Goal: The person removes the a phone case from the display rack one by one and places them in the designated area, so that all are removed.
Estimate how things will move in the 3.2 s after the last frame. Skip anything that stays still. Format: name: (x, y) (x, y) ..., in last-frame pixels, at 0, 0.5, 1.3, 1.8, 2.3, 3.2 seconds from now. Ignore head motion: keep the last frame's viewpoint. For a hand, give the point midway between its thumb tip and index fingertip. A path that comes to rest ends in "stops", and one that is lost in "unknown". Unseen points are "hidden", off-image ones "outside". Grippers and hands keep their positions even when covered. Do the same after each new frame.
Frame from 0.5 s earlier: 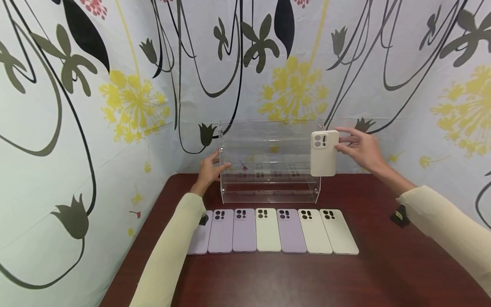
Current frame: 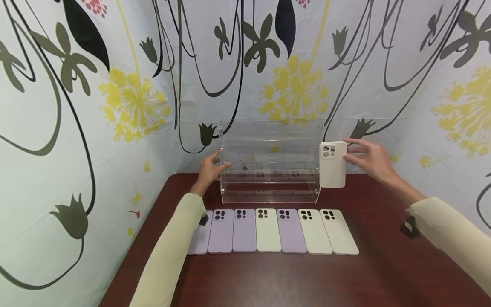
cream white phone case: (333, 165) (345, 175) (360, 199) (366, 211) (365, 223) (363, 231)
right hand: (348, 149) (361, 160) (374, 182) (377, 192) (376, 203) (371, 213)

